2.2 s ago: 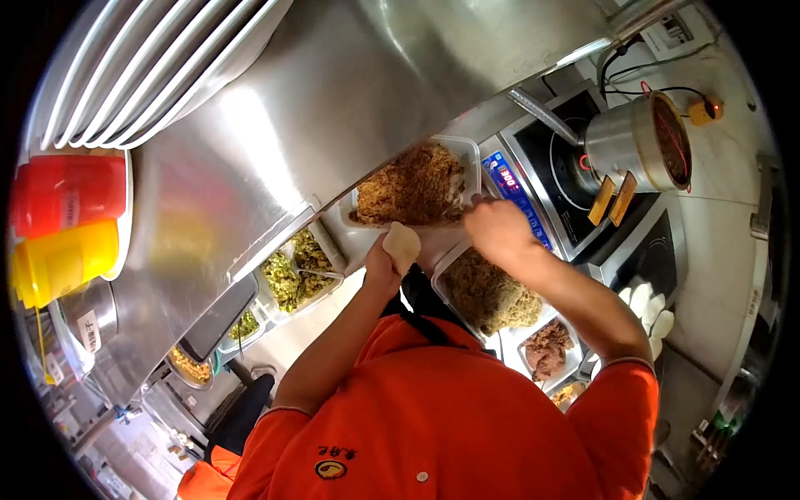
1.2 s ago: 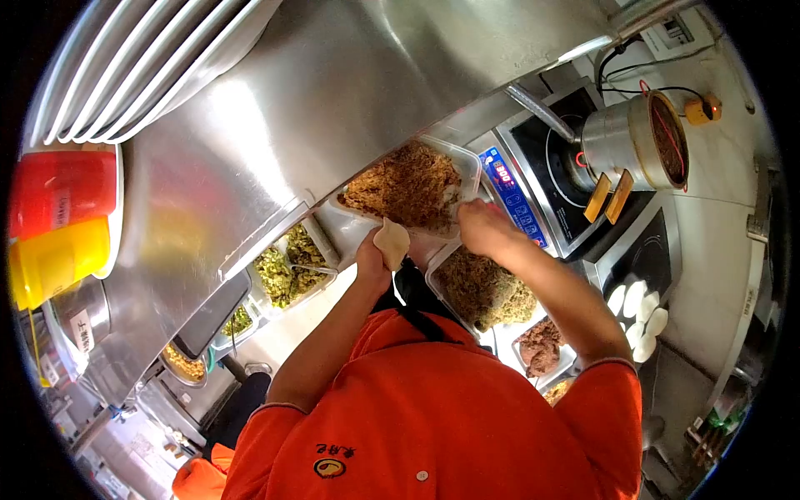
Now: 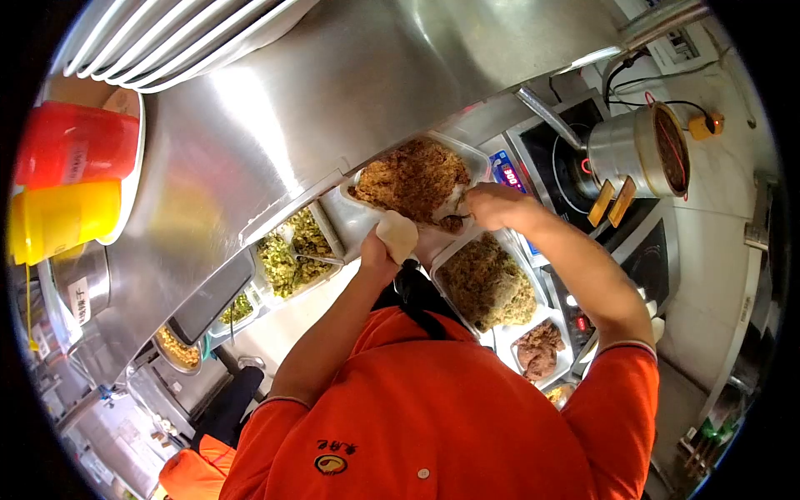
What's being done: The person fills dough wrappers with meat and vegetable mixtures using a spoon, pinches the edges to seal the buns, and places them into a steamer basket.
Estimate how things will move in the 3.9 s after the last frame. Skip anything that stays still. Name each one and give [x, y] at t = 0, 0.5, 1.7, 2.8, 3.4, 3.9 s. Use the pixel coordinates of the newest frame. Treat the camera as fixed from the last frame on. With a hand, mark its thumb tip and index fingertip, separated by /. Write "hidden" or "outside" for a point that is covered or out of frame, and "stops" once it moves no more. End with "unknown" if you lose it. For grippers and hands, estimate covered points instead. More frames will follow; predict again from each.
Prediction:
white dough wrapper (bun): [396, 235] [376, 238] [379, 275] [376, 267] [389, 251] [403, 260]
metal spoon: [455, 220] [476, 231] [398, 289] hidden [386, 212] [439, 220]
left hand: [380, 217]/[397, 213] [346, 228]/[379, 209] [344, 235]/[377, 225] [359, 246]/[379, 238] [372, 230]/[392, 224] [389, 240]/[407, 233]
right hand: [484, 211]/[479, 210] [499, 245]/[484, 242] [444, 315]/[425, 316] [383, 209]/[385, 205] [405, 221]/[409, 220] [455, 226]/[456, 222]

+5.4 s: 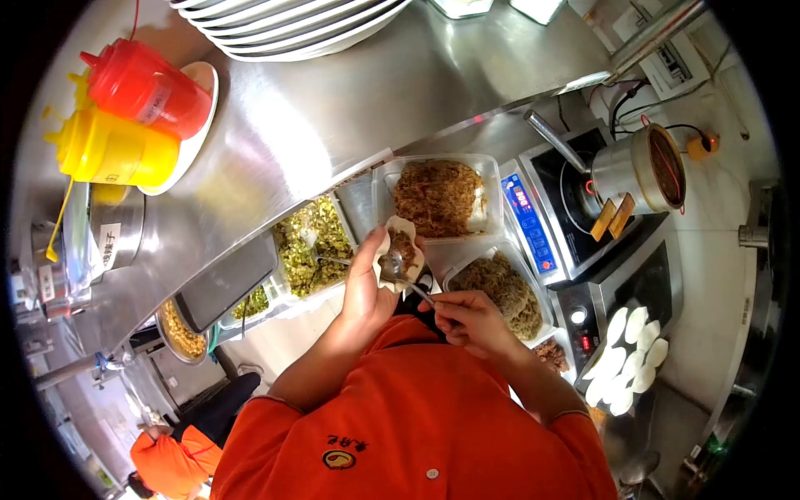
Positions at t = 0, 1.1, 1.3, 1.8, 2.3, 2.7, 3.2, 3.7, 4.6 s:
white dough wrapper (bun): [398, 254] [399, 255] [387, 259] [371, 295] [366, 291] [360, 282] [372, 242] [383, 238] [388, 237]
metal spoon: [408, 280] [430, 279] [426, 259] [404, 236] [405, 231] [405, 233] [404, 242] [408, 250] [404, 260]
left hand: [375, 225]/[398, 220] [378, 230]/[406, 222] [363, 246]/[385, 230] [352, 278]/[370, 268] [349, 274]/[367, 267] [341, 267]/[359, 256] [354, 229]/[372, 215] [359, 220]/[382, 209] [367, 218]/[386, 209]
right hand: [439, 301]/[423, 305] [457, 299]/[440, 303] [466, 288]/[449, 292] [418, 250]/[420, 248] [420, 235]/[426, 239] [425, 236]/[429, 247] [438, 270]/[433, 257] [438, 278]/[433, 264] [441, 286]/[431, 281]

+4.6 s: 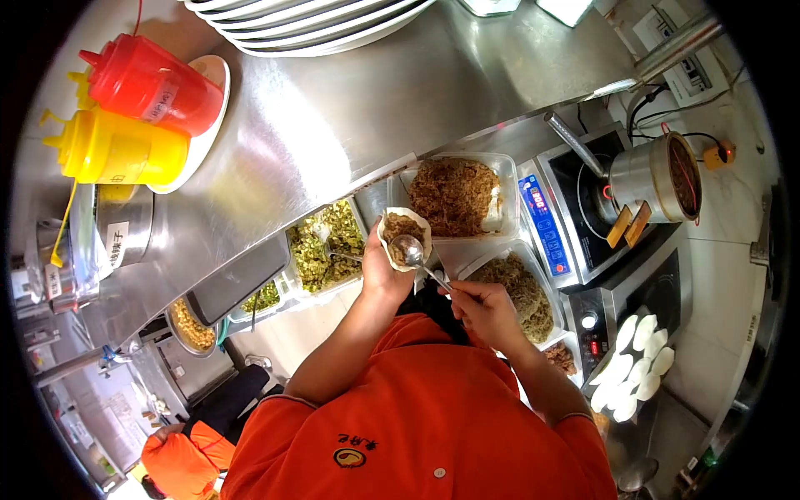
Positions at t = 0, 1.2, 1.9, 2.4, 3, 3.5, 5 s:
white dough wrapper (bun): [404, 237] [400, 260] [434, 283] [428, 295] [421, 300] [417, 301] [407, 292]
metal spoon: [421, 264] [504, 230] [502, 216] stops
left hand: [383, 218]/[402, 209] [382, 241]/[400, 228] [424, 253]/[446, 257] [424, 265]/[436, 271] [421, 267]/[437, 274] [415, 266]/[435, 275] [402, 254]/[422, 262]
right hand: [456, 289]/[447, 284] [517, 249]/[514, 233] [459, 275]/[460, 264] [448, 290]/[449, 290] [444, 294]/[443, 282] [447, 298]/[441, 284] [424, 292]/[425, 284]

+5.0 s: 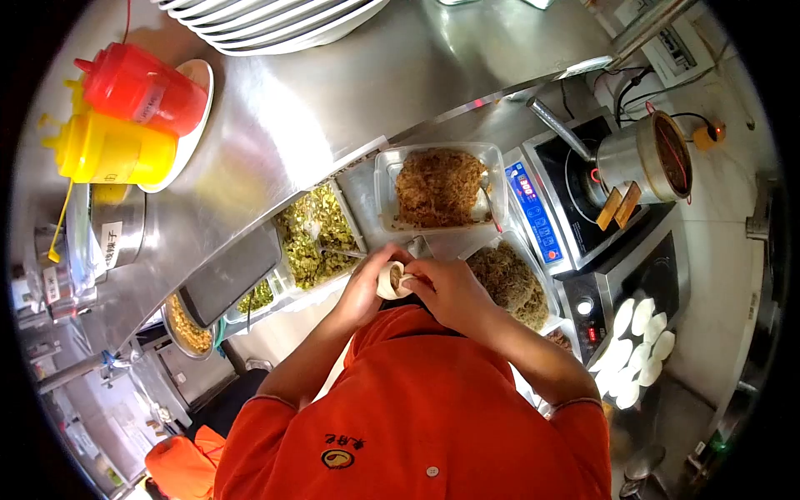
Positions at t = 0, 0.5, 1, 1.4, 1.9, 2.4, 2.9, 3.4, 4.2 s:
white dough wrapper (bun): [394, 280] [391, 276] [392, 292] [392, 291] [394, 289] [397, 288] [399, 294] [413, 302] [490, 343]
left hand: [388, 244]/[408, 251] [390, 268]/[405, 255] [372, 255]/[400, 260] [377, 250]/[403, 261] [375, 249]/[403, 266] [378, 249]/[407, 268] [389, 256]/[411, 271] [406, 263]/[428, 281] [506, 315]/[508, 329]
right hand: [410, 279]/[411, 272] [411, 281]/[411, 274] [409, 288]/[406, 272] [411, 287]/[412, 281] [413, 287]/[411, 279] [420, 288]/[414, 277] [420, 296]/[418, 284] [432, 316]/[435, 299] [500, 373]/[513, 343]

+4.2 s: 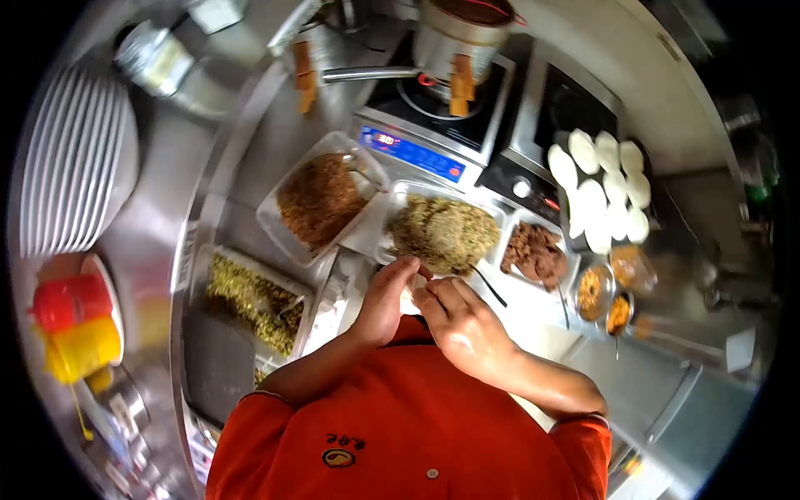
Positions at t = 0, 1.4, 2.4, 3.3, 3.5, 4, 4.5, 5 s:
white dough wrapper (bun): [411, 295] [576, 475] outside hidden hidden hidden hidden hidden
white dough wrapper: hidden hidden hidden hidden hidden [607, 217] [615, 207] [444, 292]
left hand: [412, 260]/[427, 269] [600, 457]/[580, 470] [561, 477]/[548, 485] [551, 430]/[543, 439] [531, 385]/[528, 396] [435, 299]/[455, 309] [400, 308]/[426, 305] [429, 289]/[430, 279]
right hand: [440, 313]/[423, 281] [573, 482]/[589, 480] outside outside outside/[624, 495] [579, 227]/[589, 224] [636, 202]/[631, 201] [453, 282]/[448, 277]

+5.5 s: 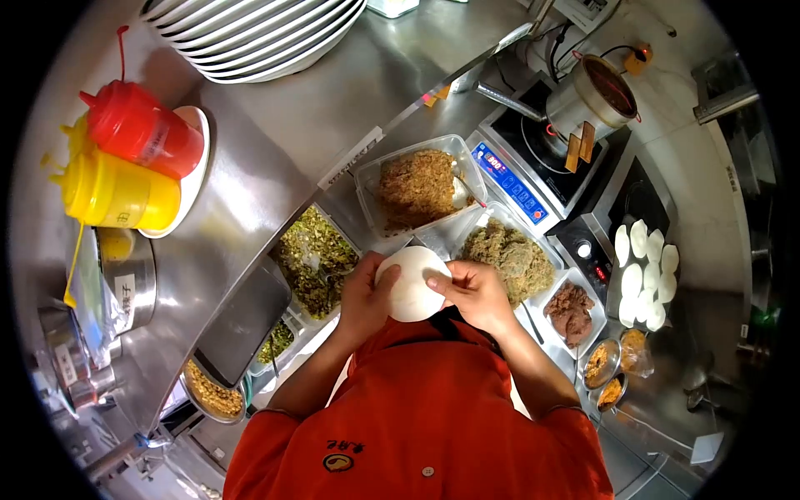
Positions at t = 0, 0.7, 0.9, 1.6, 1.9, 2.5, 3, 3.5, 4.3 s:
metal spoon: [466, 186] [466, 186] [461, 175] [449, 179] [425, 177] [450, 167] [430, 177] [408, 188] [413, 216]
white dough wrapper: [412, 284] [400, 279] [390, 260] [392, 259] [400, 265] [401, 257] [400, 258] [399, 256] [384, 212]
left hand: [402, 272]/[402, 266] [377, 240]/[410, 247] [368, 228]/[398, 223] [380, 236]/[401, 235] [385, 245]/[400, 240] [382, 239]/[398, 231] [383, 238]/[398, 234] [381, 238]/[396, 231] [362, 198]/[378, 181]
right hand: [432, 272]/[440, 287] [422, 232]/[430, 232] [463, 189]/[468, 189] [476, 195]/[473, 190] [451, 210]/[445, 181] [447, 182]/[447, 182] [422, 172]/[423, 176] [422, 198]/[422, 200] [447, 231]/[431, 221]

